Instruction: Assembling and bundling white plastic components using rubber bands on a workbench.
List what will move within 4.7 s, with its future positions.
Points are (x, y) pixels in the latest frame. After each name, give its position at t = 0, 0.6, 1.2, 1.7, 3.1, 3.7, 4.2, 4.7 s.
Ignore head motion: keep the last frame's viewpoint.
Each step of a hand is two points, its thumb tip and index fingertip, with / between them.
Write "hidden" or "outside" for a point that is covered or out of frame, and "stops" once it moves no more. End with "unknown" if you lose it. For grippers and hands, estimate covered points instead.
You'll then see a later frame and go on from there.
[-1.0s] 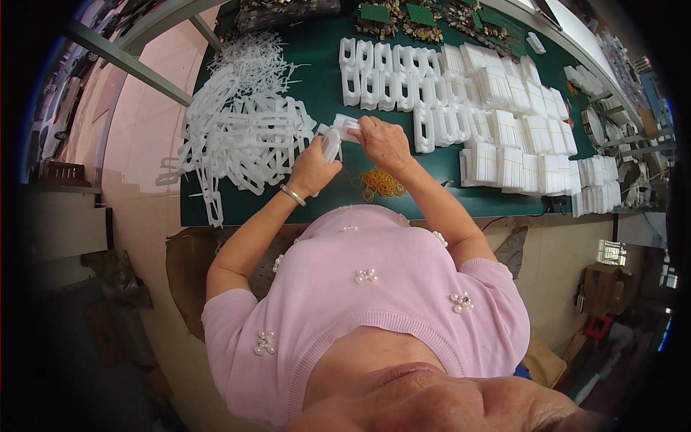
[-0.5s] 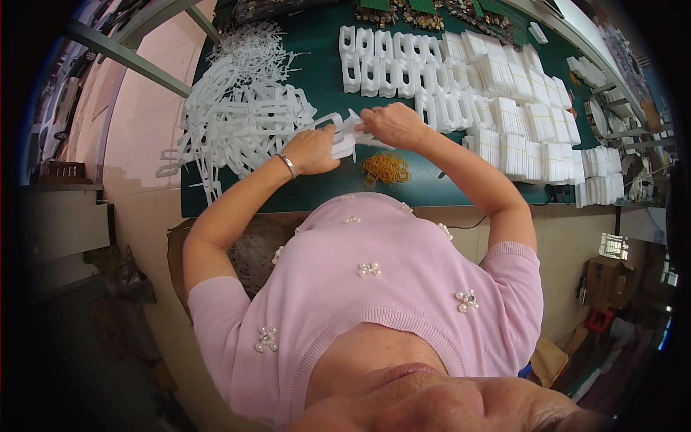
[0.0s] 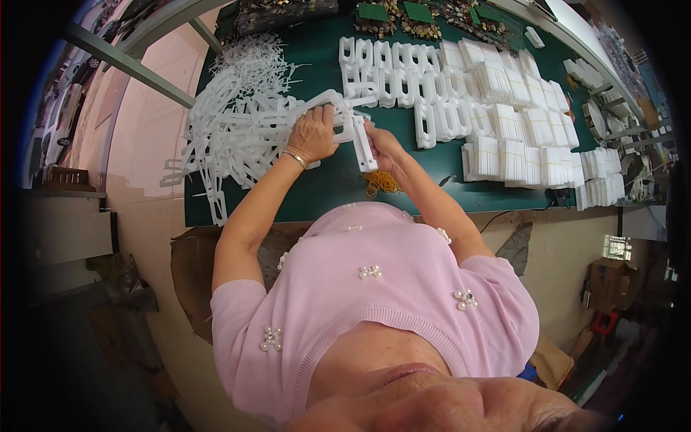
stack of white plastic handles: (364, 145) (367, 134) (360, 152) (363, 111) (370, 97) (375, 113) (358, 112) (383, 110)
loose bunch of white plastic handles: (330, 114) (328, 100) (339, 152) (245, 73) (334, 148) (339, 141) (333, 146) (313, 113)
left hand: (333, 136)/(329, 108) (336, 120)/(333, 98) (333, 171)/(330, 158) (250, 124)/(253, 125) (326, 155)/(351, 143) (333, 161)/(336, 137) (334, 166)/(335, 142) (306, 113)/(322, 96)
right hand: (366, 120)/(357, 132) (364, 115)/(355, 125) (357, 140)/(370, 138) (357, 83)/(347, 94) (363, 86)/(356, 87) (371, 95)/(364, 98) (358, 104)/(358, 102) (377, 89)/(368, 92)

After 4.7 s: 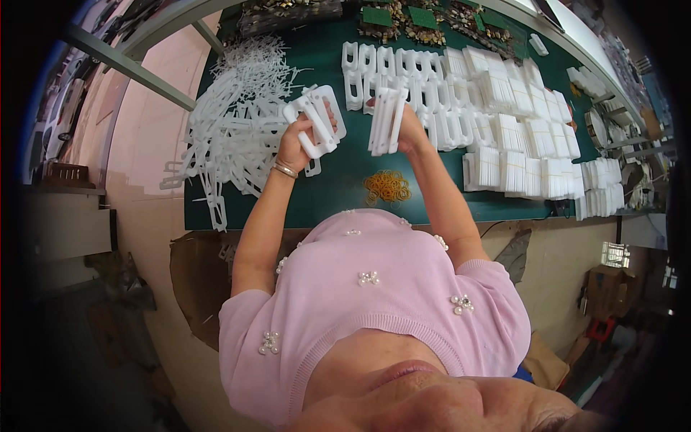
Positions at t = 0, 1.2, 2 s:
stack of white plastic handles: (387, 120) (364, 140) (395, 149)
loose bunch of white plastic handles: (316, 121) (327, 148) (373, 151)
left hand: (309, 121)/(326, 103) (328, 139)/(346, 142) (365, 162)/(363, 145)
right hand: (381, 98)/(372, 101) (360, 126)/(354, 126) (399, 158)/(403, 156)

